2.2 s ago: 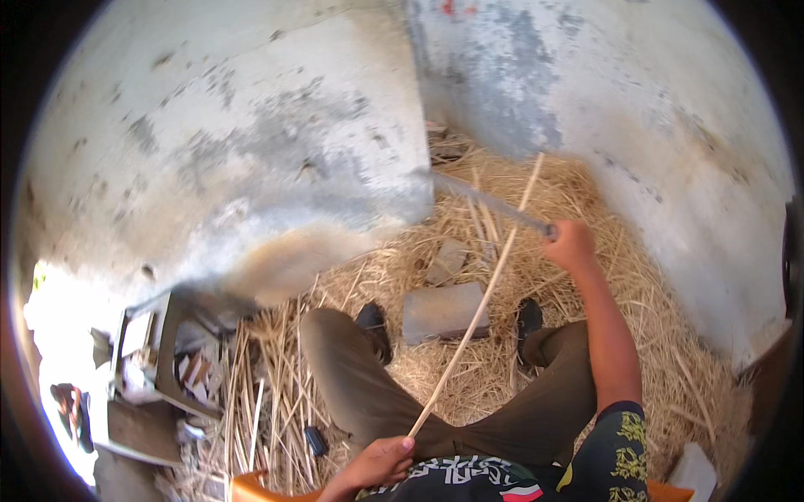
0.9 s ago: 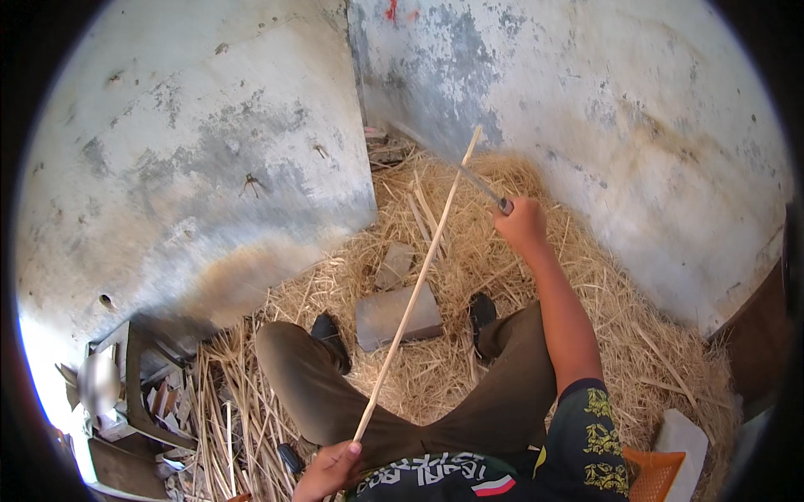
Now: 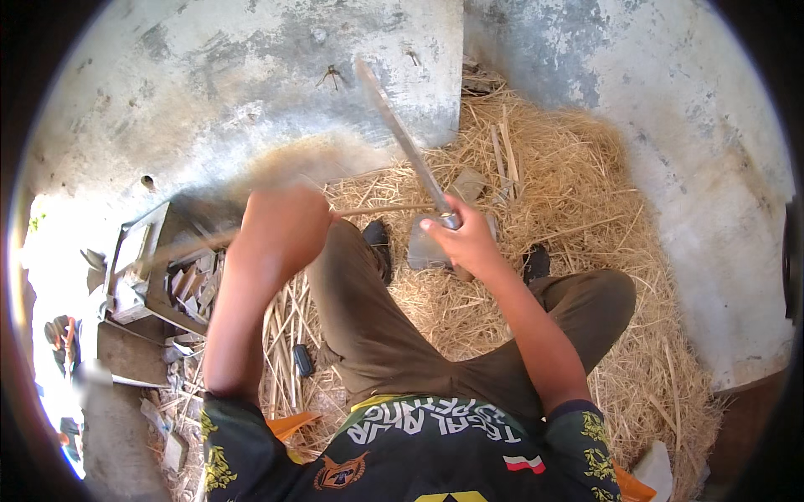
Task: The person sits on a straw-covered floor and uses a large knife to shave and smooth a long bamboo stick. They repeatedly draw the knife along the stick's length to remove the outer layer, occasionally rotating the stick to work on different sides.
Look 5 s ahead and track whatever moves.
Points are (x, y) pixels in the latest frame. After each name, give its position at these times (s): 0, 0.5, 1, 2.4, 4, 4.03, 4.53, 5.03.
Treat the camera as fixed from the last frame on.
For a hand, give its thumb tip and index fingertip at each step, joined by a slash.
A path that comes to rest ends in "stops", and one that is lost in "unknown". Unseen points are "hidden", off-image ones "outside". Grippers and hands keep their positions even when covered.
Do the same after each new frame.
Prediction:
large knife with wooden handle: (421, 167) (442, 135) (464, 114) (484, 180) (501, 173) (507, 170) (547, 150) (513, 175)
long thin bamboo stick: (295, 220) (362, 79) (436, 54) (453, 47) (468, 29) (468, 30) (466, 33) (493, 39)
left hand: (340, 213)/(316, 222) (401, 147)/(376, 149) outside unknown
right hand: (432, 222)/(446, 200) (431, 188)/(438, 188) (445, 163)/(454, 172) (476, 227)/(493, 242) (491, 226)/(498, 249) (493, 225)/(498, 249) (509, 209)/(511, 236) (487, 230)/(493, 252)

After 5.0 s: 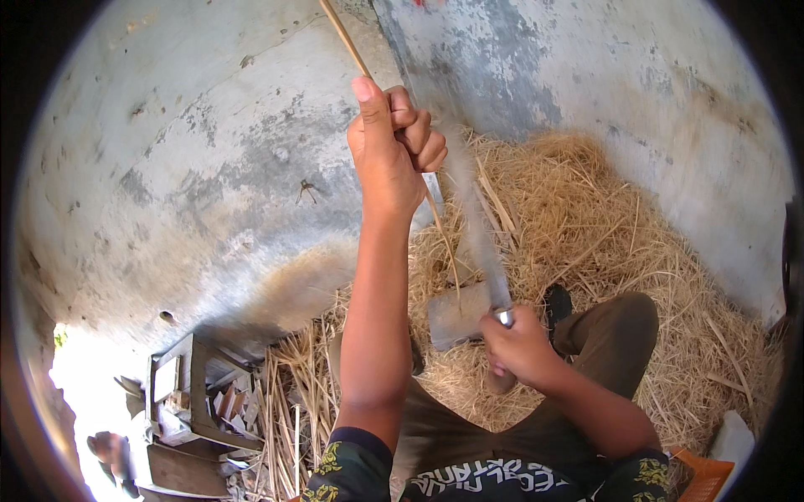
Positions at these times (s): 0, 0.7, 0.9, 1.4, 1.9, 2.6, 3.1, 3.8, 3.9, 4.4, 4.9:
large knife with wooden handle: (487, 257) (469, 242) (440, 301) (490, 269) (496, 274) (465, 272) (487, 281) (471, 268) (479, 259) (451, 304) (445, 334)
long thin bamboo stick: (407, 148) (315, 187) (303, 186) (332, 242) (350, 261) (327, 267) (326, 265) (316, 266) (315, 266) (321, 268) (314, 274)
left hand: (353, 77)/(399, 130) (248, 141)/(295, 172) (245, 144)/(291, 175) (222, 175)/(257, 211) (276, 237)/(328, 256) (261, 251)/(310, 267) (268, 254)/(317, 266) (260, 255)/(309, 269) (259, 253)/(307, 266) (271, 251)/(321, 269) (256, 264)/(302, 277)
right hand: (479, 320)/(491, 339) (455, 321)/(466, 349) (445, 345)/(454, 363) (484, 327)/(497, 345) (465, 347)/(476, 361) (462, 347)/(472, 367) (461, 362)/(468, 381) (466, 342)/(478, 363) (456, 346)/(465, 366) (451, 367)/(468, 381) (466, 368)/(479, 377)

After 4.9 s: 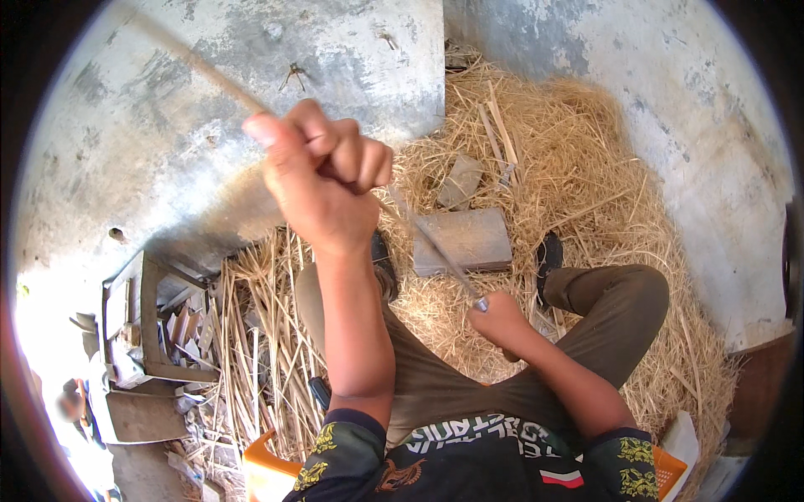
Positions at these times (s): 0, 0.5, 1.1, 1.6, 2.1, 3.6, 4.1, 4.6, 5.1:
large knife with wooden handle: (450, 264) (443, 251) (421, 252) (442, 250) (439, 218) (421, 226) (434, 235) (451, 251) (452, 259)
long thin bamboo stick: (329, 163) (315, 166) (311, 172) (406, 159) (381, 129) (388, 141) (386, 135) (364, 137) (371, 130)
left hand: (228, 139)/(303, 167) (221, 152)/(299, 179) (210, 150)/(287, 171) (384, 136)/(410, 172) (318, 104)/(373, 151) (328, 107)/(370, 145) (330, 98)/(368, 139) (303, 103)/(349, 138) (308, 92)/(352, 128)
right hand: (470, 309)/(482, 321) (461, 302)/(473, 310) (444, 301)/(452, 307) (449, 294)/(455, 304) (450, 277)/(456, 284) (435, 273)/(439, 277) (442, 287)/(447, 288) (455, 291)/(460, 298) (459, 294)/(464, 302)

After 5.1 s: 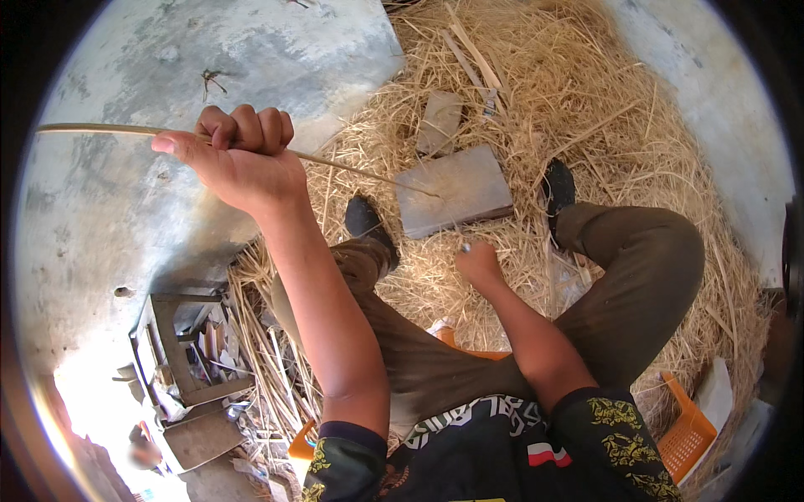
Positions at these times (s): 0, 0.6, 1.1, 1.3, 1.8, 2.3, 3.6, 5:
large knife with wooden handle: (446, 213) (432, 204) (447, 209) (436, 206) (450, 205) (444, 175) (458, 185) (420, 195)
long thin bamboo stick: (245, 143) (245, 138) (243, 151) (244, 148) (253, 139) (257, 152) (304, 124) (273, 161)
left hand: (150, 156)/(227, 150) (148, 153)/(227, 145) (148, 157)/(222, 152) (152, 154)/(224, 151) (156, 152)/(234, 151) (160, 183)/(237, 181) (206, 140)/(280, 158) (191, 182)/(270, 177)
right hand: (460, 252)/(469, 258) (447, 250)/(454, 254) (455, 249)/(462, 249) (448, 250)/(457, 255) (461, 252)/(464, 263) (457, 229)/(466, 234) (469, 239)/(477, 247) (439, 238)/(448, 243)

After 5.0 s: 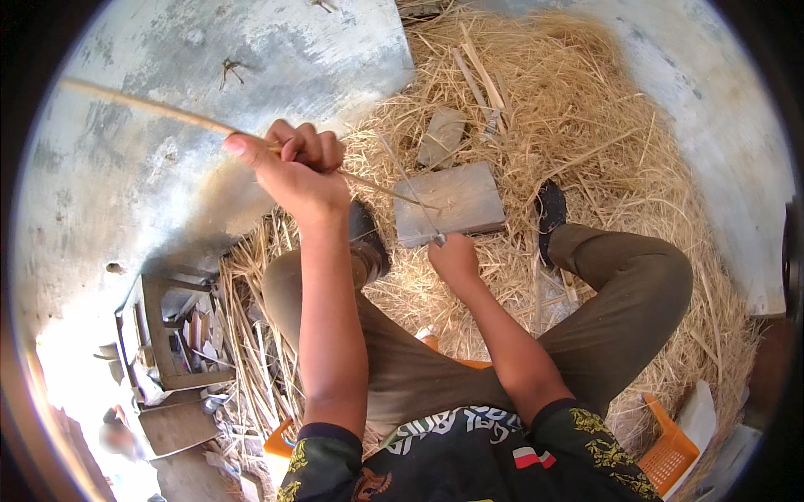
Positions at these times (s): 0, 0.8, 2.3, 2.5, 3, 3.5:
large knife with wooden handle: (418, 203) (448, 219) (448, 218) (447, 218) (457, 233) (486, 161)
long thin bamboo stick: (286, 151) (287, 143) (257, 158) (202, 204) (264, 244) (264, 244)
left hand: (213, 153)/(284, 162) (218, 141)/(293, 154) (197, 164)/(257, 162) (118, 222)/(177, 211) (297, 331)/(300, 339) (205, 272)/(215, 256)
right hand: (433, 246)/(441, 252) (458, 263)/(464, 265) (454, 267)/(459, 271) (457, 268)/(463, 273) (458, 271)/(460, 280) (471, 217)/(474, 220)

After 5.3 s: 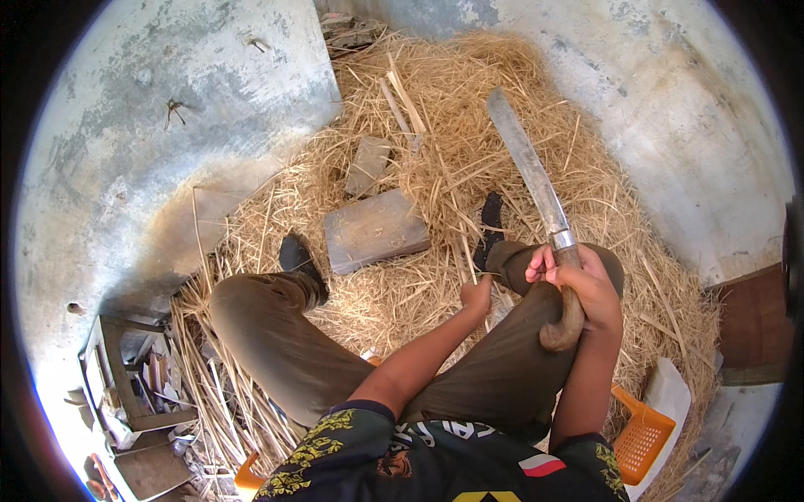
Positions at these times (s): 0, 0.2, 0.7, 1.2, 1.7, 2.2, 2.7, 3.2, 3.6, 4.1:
large knife with wooden handle: (544, 201) (546, 199) (556, 195) (590, 135) (574, 127) (702, 155) (741, 287) (648, 130) (393, 159) (445, 112)
long pale bamboo strip: (457, 207) (469, 199) (508, 210) (515, 202) (530, 194) (485, 189) (471, 166) (451, 169) (405, 196) (405, 209)
clump of bamboo shavings: (446, 186) (451, 186) (481, 176) (501, 159) (522, 143) (697, 179) hidden hidden hidden hidden
left hand: (492, 278)/(488, 287) (510, 286)/(497, 288) (522, 221)/(517, 246) (518, 214)/(515, 236) (528, 226)/(520, 244) (489, 208)/(488, 233) (479, 175)/(482, 198) (449, 219)/(465, 214) (398, 267)/(403, 271) (398, 280)/(401, 288)
right hand: (552, 274)/(550, 266) (552, 275)/(551, 266) (558, 267)/(557, 260) (588, 202)/(592, 203) (556, 122)/(553, 133) (705, 170)/(693, 166) (724, 298)/(722, 302) (633, 194)/(637, 195) (462, 155)/(472, 149) (488, 142)/(496, 142)

